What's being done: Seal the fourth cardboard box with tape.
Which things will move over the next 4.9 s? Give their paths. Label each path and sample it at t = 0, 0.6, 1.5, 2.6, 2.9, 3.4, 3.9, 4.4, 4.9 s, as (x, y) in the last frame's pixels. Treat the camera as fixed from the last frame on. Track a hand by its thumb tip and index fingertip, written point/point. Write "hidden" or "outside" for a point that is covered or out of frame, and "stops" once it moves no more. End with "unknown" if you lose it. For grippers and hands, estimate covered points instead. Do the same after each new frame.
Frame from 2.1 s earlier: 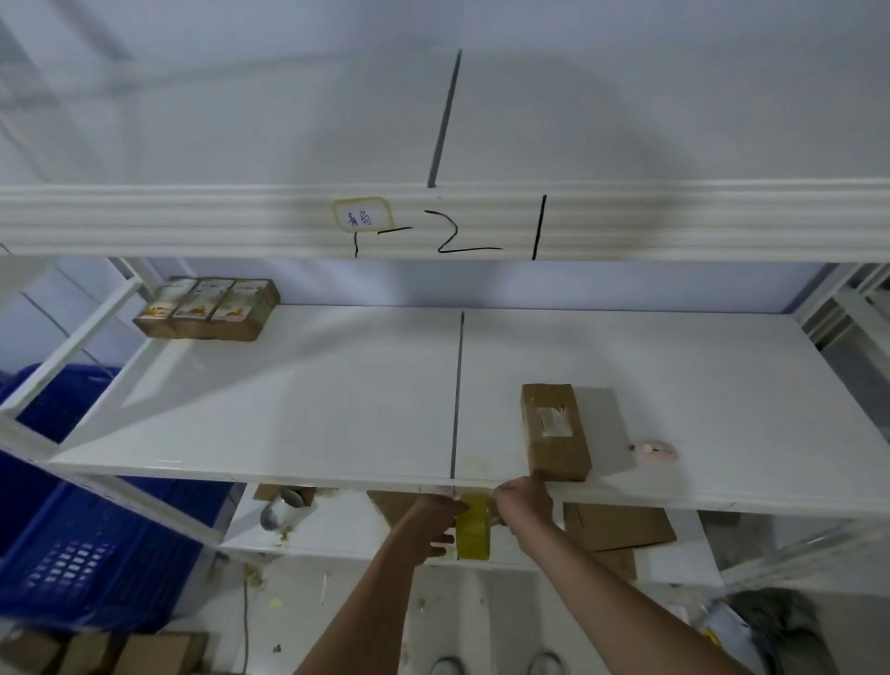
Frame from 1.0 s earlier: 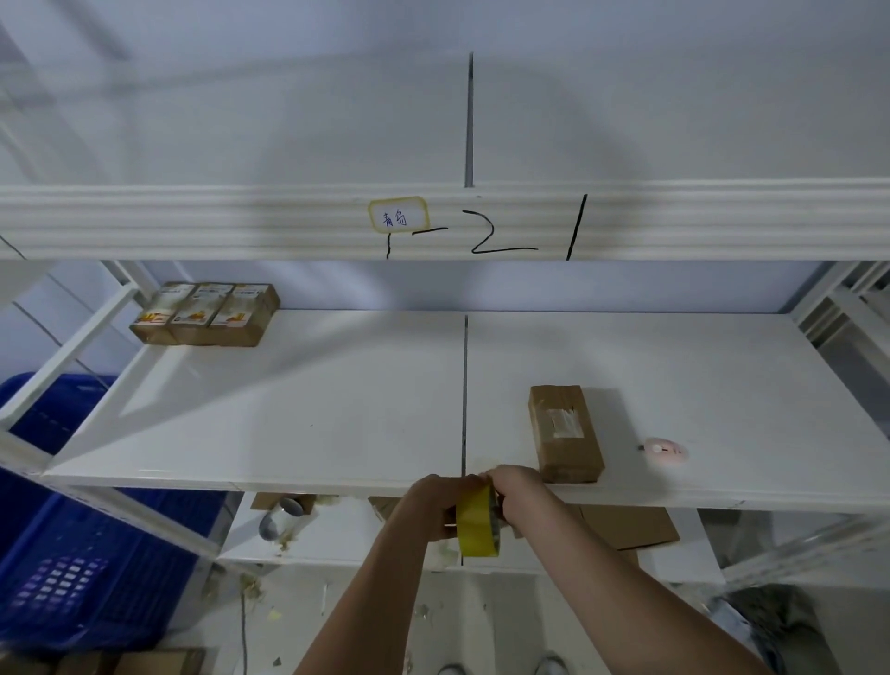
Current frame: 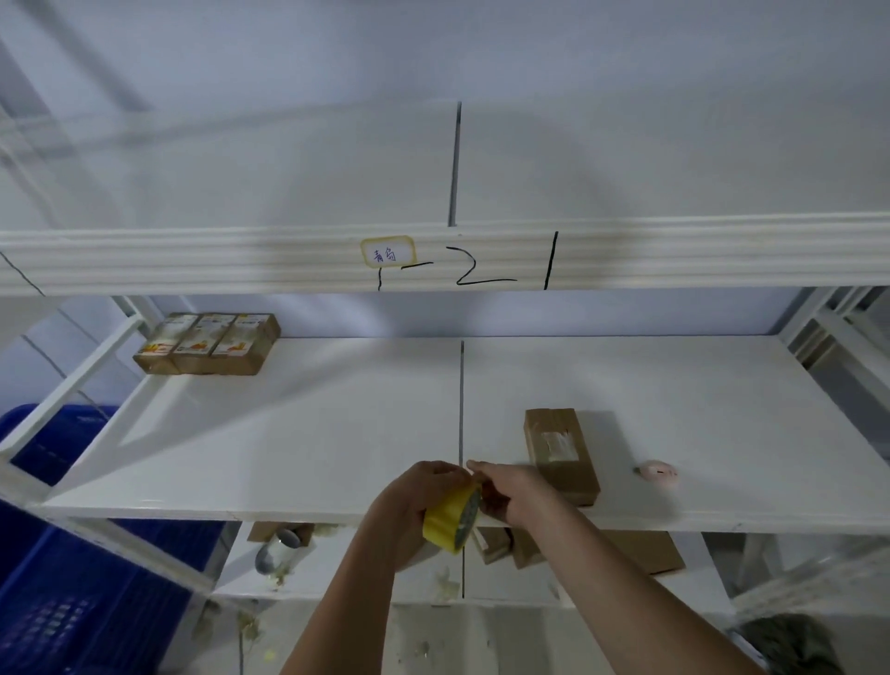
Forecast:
yellow tape roll: (451, 516) (461, 516) (469, 576) (474, 590) (476, 567) (470, 596) (483, 618) stops
left hand: (468, 476)/(469, 479) (482, 480)/(487, 482) (486, 520)/(475, 539) (482, 547)/(467, 567) (481, 530)/(466, 554) (478, 548)/(461, 572) (487, 566)/(467, 593) stops
right hand: (459, 471)/(466, 479) (502, 457)/(504, 455) (491, 474)/(490, 480) (491, 456)/(491, 459) (500, 446)/(495, 452) (493, 443)/(490, 443) (492, 456)/(486, 455) (498, 454)/(491, 444) (599, 417)/(594, 400)

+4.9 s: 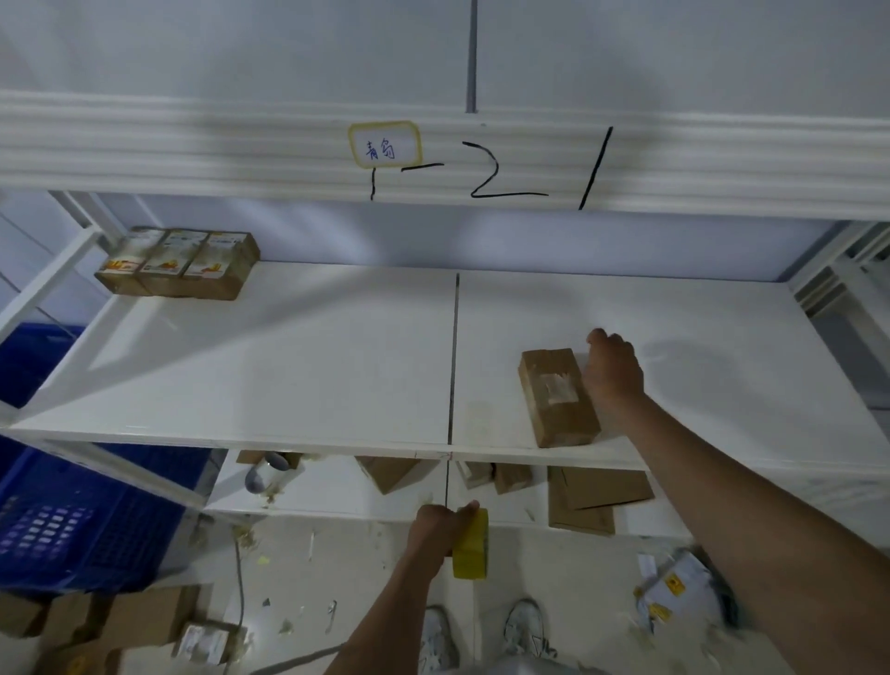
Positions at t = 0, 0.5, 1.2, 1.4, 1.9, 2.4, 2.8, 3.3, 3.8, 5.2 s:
yellow tape roll: (470, 543) (474, 548) (468, 549) (463, 546) (475, 552) (475, 554) (473, 553) (459, 575) (480, 548) (418, 526)
small pink box cutter: hidden hidden (646, 399) (614, 359) (486, 480) (477, 488) (474, 489) (513, 496) (624, 396) (620, 423)
left hand: (476, 500)/(459, 523) (469, 504)/(476, 506) (470, 504)/(473, 505) (467, 501)/(467, 505) (471, 502)/(476, 510) (470, 503)/(475, 511) (468, 505)/(474, 512) (470, 522)/(468, 533) (484, 503)/(488, 509) (427, 470)/(428, 481)
right hand: (599, 360)/(595, 343) (645, 421)/(636, 417) (641, 400)/(652, 406) (606, 368)/(608, 357) (482, 483)/(472, 478) (473, 488)/(467, 484) (475, 488)/(477, 492) (516, 491)/(527, 507) (621, 401)/(620, 386) (432, 473)/(434, 474)

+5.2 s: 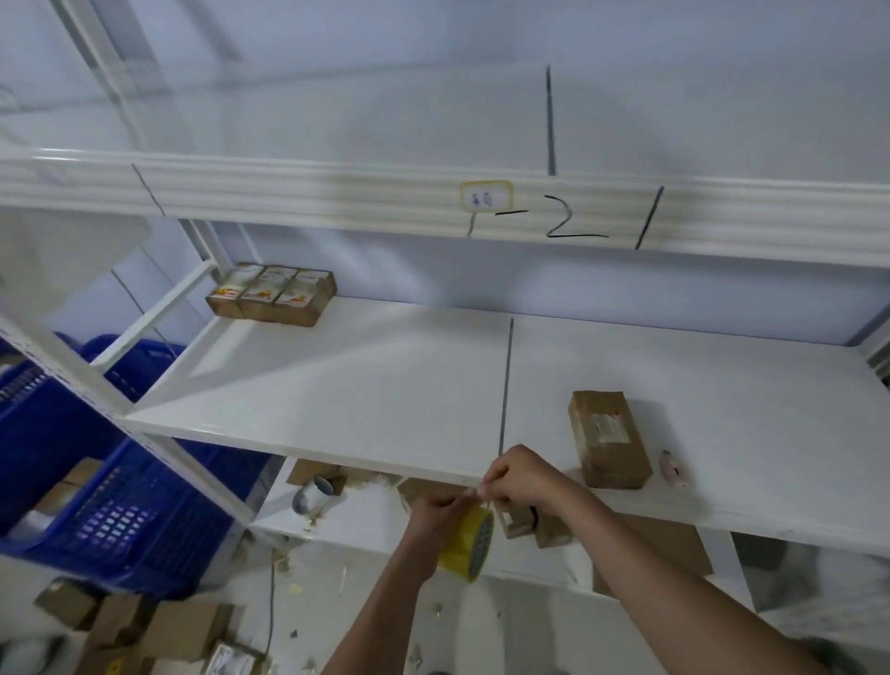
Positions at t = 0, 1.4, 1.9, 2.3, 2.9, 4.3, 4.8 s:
yellow tape roll: (467, 543) (430, 521) (433, 510) stops
left hand: (478, 491)/(477, 503) (441, 473)/(418, 492) (441, 480)/(425, 496) (403, 464)/(403, 491) (502, 497)/(501, 502) unknown
right hand: (483, 494)/(484, 496) (454, 446)/(444, 450) (451, 443)/(455, 414) (497, 411)/(502, 397) (533, 515)/(533, 506) (518, 500)/(523, 500) (515, 497)/(521, 500)

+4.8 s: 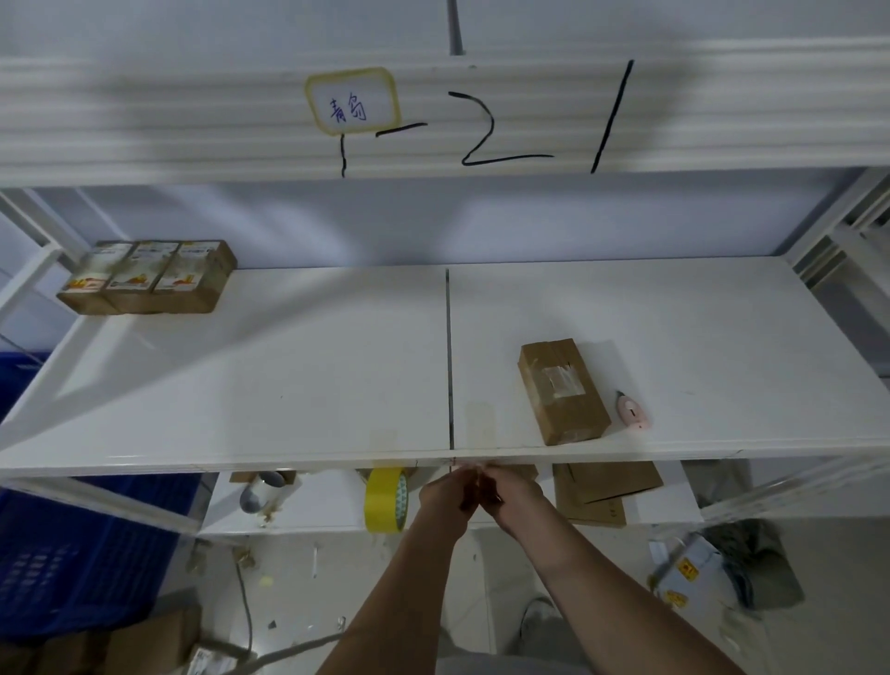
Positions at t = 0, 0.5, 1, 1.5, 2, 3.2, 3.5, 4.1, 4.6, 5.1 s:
strip of clear tape: (481, 426) (481, 427) (479, 433) (479, 438) (481, 434) (512, 396) (512, 400) (566, 397) (590, 380) (595, 385)
left hand: (475, 477)/(474, 476) (473, 473)/(476, 466) (476, 474)/(477, 478) (483, 474)/(482, 476) (486, 461)/(491, 464) (519, 403)/(522, 409) (498, 390)/(517, 426) (555, 374)/(558, 379) (546, 405)/(556, 382) (553, 398)/(556, 394)
right hand: (473, 470)/(480, 469) (476, 469)/(479, 471) (477, 471)/(479, 474) (482, 474)/(478, 477) (494, 452)/(483, 469) (517, 378)/(521, 390) (510, 387)/(522, 396) (565, 386)/(585, 392) (626, 382)/(634, 388) (638, 385)/(635, 386)

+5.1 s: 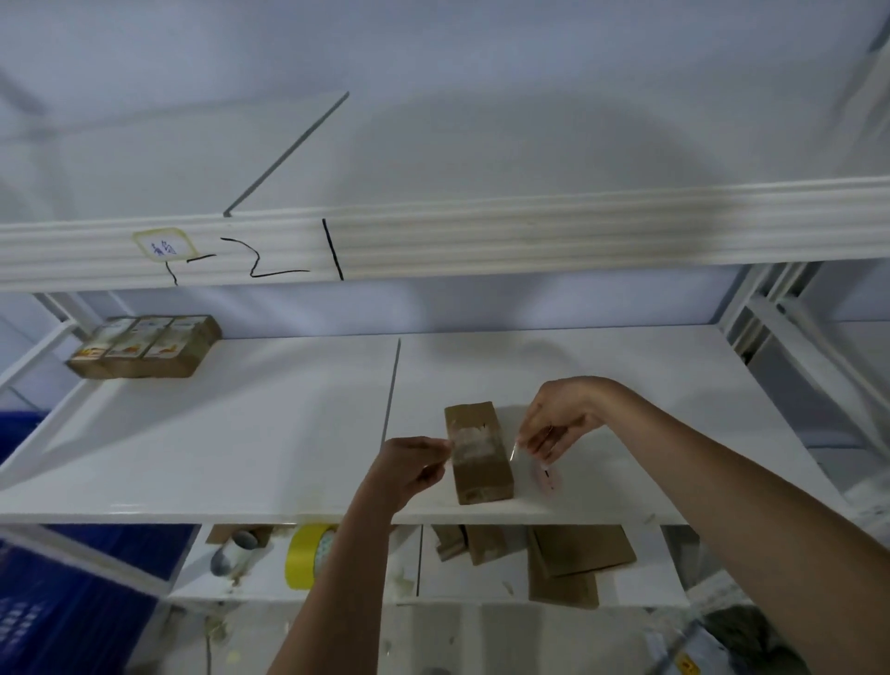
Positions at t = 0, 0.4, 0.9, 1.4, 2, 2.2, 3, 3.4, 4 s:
strip of clear tape: (483, 444) (476, 432) (469, 434) stops
left hand: (448, 455)/(452, 452) (444, 440)/(445, 440) (430, 423)/(437, 418) (413, 415)/(428, 412) (427, 424)/(429, 422) (428, 425)/(430, 424) (418, 428)/(422, 427) (416, 433)/(424, 430) (436, 430)/(433, 433)
right hand: (521, 444)/(525, 445) (512, 418)/(511, 417) (501, 441)/(499, 450) (485, 430)/(483, 428) (486, 439)/(486, 450) (486, 433)/(484, 447) (480, 431)/(483, 443) (489, 428)/(488, 437) (491, 426)/(501, 417)

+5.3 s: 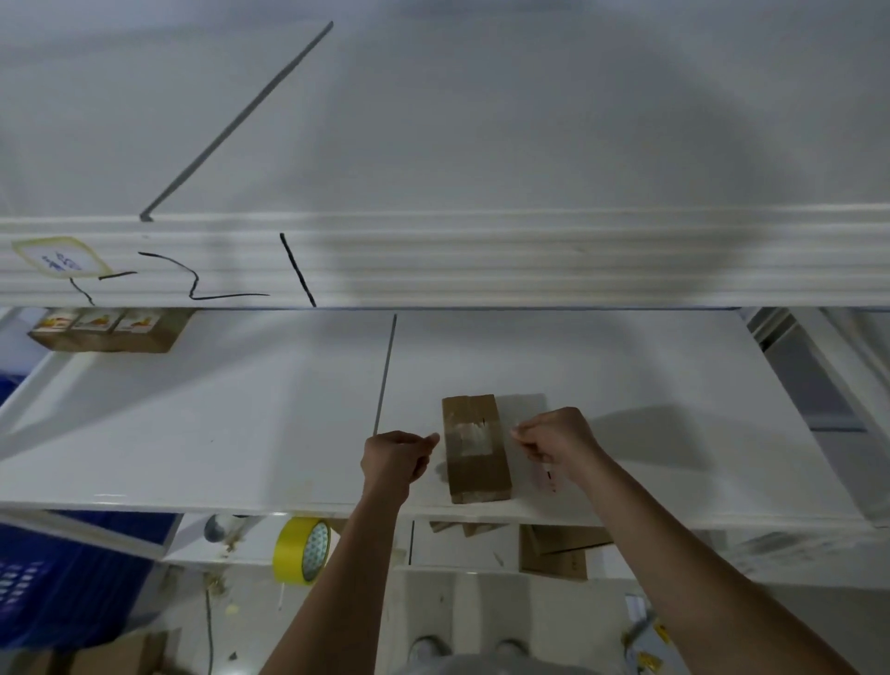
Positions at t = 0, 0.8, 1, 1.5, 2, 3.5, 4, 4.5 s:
left hand: (438, 439)/(427, 449) (446, 448)/(441, 459) (445, 449)/(441, 458) (441, 441)/(432, 442) (437, 447)/(444, 450) (439, 465)/(441, 468) (278, 480)/(286, 499) (291, 549)/(287, 539)
right hand: (510, 434)/(515, 435) (505, 450)/(505, 446) (505, 447)/(505, 447) (510, 442)/(519, 439) (505, 438)/(504, 443) (490, 446)/(499, 446) (394, 451)/(395, 448) (330, 520)/(322, 531)

